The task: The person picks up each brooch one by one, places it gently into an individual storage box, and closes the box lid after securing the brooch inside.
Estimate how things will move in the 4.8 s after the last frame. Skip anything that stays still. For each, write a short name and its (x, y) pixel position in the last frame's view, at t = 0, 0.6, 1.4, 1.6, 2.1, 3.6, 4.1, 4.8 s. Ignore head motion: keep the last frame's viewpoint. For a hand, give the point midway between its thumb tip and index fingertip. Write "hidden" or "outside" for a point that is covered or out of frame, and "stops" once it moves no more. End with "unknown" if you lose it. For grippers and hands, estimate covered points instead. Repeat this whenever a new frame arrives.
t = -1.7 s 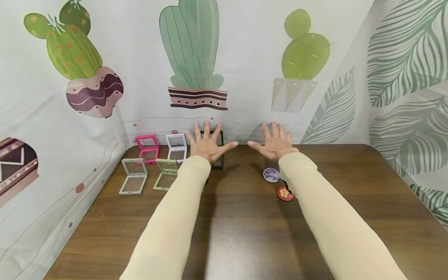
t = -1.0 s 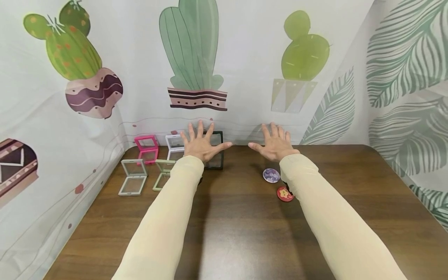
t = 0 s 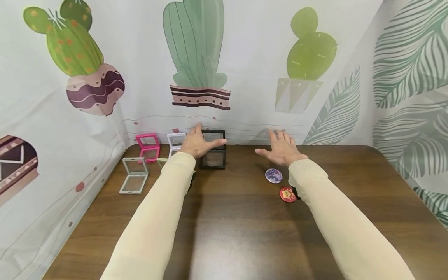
purple round brooch: (274, 176) (274, 176) (274, 176) (274, 176) (273, 176) (272, 175) (270, 170) (263, 166)
left hand: (207, 132) (205, 140) (204, 149) (205, 150) (207, 155) (204, 161) (208, 159) (208, 158)
right hand: (258, 139) (260, 143) (265, 157) (265, 161) (266, 167) (268, 176) (267, 172) (258, 167)

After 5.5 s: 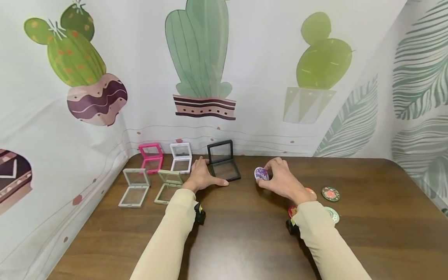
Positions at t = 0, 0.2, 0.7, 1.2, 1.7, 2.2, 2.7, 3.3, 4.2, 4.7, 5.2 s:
purple round brooch: (261, 174) (261, 174) (258, 171) (261, 170) (260, 171) (258, 171) (257, 173) (247, 162) (237, 160) (233, 162) (229, 167)
right hand: (257, 176) (256, 175) (253, 173) (256, 171) (255, 173) (253, 174) (252, 174) (242, 164) (233, 161) (229, 164) (225, 168)

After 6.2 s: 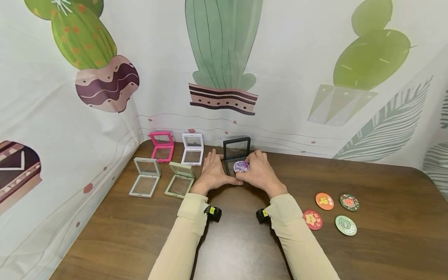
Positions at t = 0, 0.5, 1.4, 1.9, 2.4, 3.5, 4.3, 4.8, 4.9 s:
black display box: (237, 159) (237, 159) (240, 160) (240, 161) (241, 167) stops
right hand: (238, 169) (236, 167) (245, 154) (245, 151) (245, 154) (245, 159) (244, 163) stops

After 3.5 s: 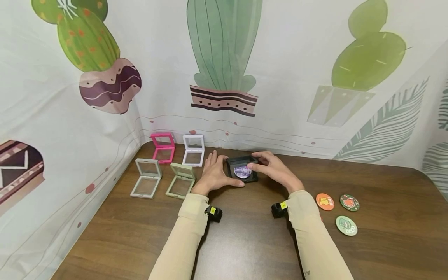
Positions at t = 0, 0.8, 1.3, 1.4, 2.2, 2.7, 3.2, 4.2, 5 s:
right hand: (245, 160) (244, 164) (244, 165) (244, 165) (243, 166) stops

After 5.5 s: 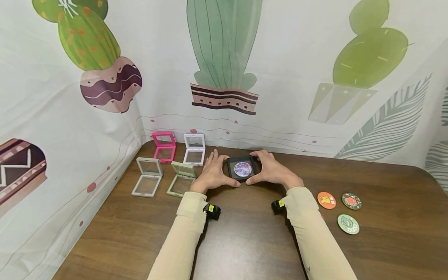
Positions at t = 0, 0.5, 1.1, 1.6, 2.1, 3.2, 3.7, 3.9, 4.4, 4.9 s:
black display box: (242, 169) (243, 169) (243, 169) (245, 169) (252, 169) (270, 169) (278, 169) (282, 169) (293, 168) (299, 168)
purple round brooch: (243, 169) (243, 169) (243, 169) (245, 169) (252, 170) (270, 170) (279, 170) (282, 170) (293, 169) (300, 169)
red brooch with yellow star: hidden (321, 218) (321, 218) hidden hidden (315, 225) (325, 227) (328, 228) (333, 232) (334, 232)
right hand: (243, 167) (239, 168) (240, 168) (242, 168) (249, 169) (267, 170) (276, 168) (279, 168) (290, 168) (297, 169)

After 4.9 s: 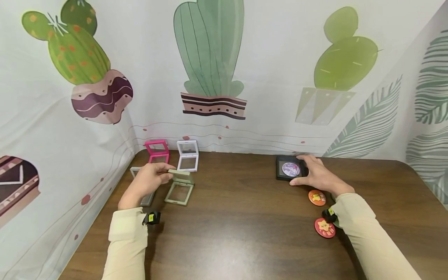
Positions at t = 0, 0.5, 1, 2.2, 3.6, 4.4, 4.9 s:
black display box: (290, 168) (296, 168) (304, 168) (318, 169) (326, 169) stops
purple round brooch: (290, 169) (297, 169) (305, 169) (319, 170) (326, 170) stops
olive green display box: (181, 185) (184, 184) (190, 183) (206, 178) (214, 177) stops
light green round brooch: hidden (344, 226) (352, 228) (362, 233) stops
left hand: (170, 173) (172, 172) (175, 174) (189, 175) (198, 173) (204, 183) (205, 183)
right hand: (287, 169) (294, 169) (302, 169) (316, 170) (324, 170) (324, 169) (327, 166)

